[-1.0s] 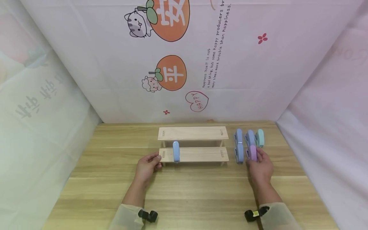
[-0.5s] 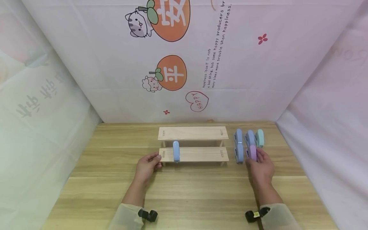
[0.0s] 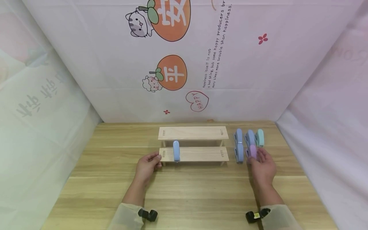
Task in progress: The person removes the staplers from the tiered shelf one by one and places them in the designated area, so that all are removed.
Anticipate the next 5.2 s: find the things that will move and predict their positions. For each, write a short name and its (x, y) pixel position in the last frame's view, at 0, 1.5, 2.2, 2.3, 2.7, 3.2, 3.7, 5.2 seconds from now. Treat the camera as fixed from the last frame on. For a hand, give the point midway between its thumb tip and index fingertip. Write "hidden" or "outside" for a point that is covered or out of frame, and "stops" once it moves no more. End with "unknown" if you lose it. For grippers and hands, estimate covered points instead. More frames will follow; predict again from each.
right hand: (258, 153) (248, 147) (234, 149) (232, 148) (227, 149) (219, 150) (211, 151) (184, 153)

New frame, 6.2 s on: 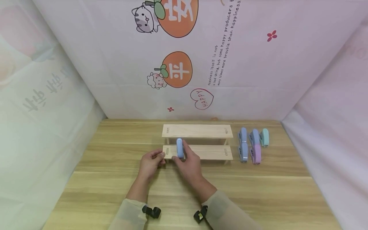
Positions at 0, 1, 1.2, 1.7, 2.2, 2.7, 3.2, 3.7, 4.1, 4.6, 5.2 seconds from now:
light blue stapler: (180, 148) (179, 149) (180, 150) (183, 150) (189, 148) (195, 148) (201, 147) (209, 147) (214, 148) (220, 148) (226, 148)
right hand: (182, 148) (182, 148) (184, 148) (186, 149) (193, 147) (199, 147) (206, 147) (212, 147) (218, 147) (224, 147) (230, 147)

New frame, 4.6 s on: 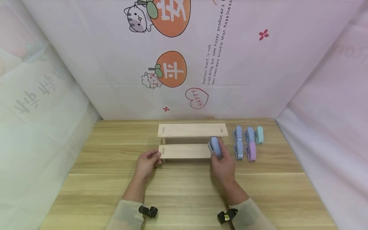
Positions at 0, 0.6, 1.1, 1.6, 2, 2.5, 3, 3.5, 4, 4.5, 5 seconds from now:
light blue stapler: (216, 147) (222, 146) (226, 147) (234, 146) (238, 146) (246, 148) (254, 149) (262, 150) stops
right hand: (219, 146) (226, 146) (231, 146) (237, 145) (242, 146) (250, 147) (258, 148) (266, 149) (269, 148) (268, 149) (267, 151)

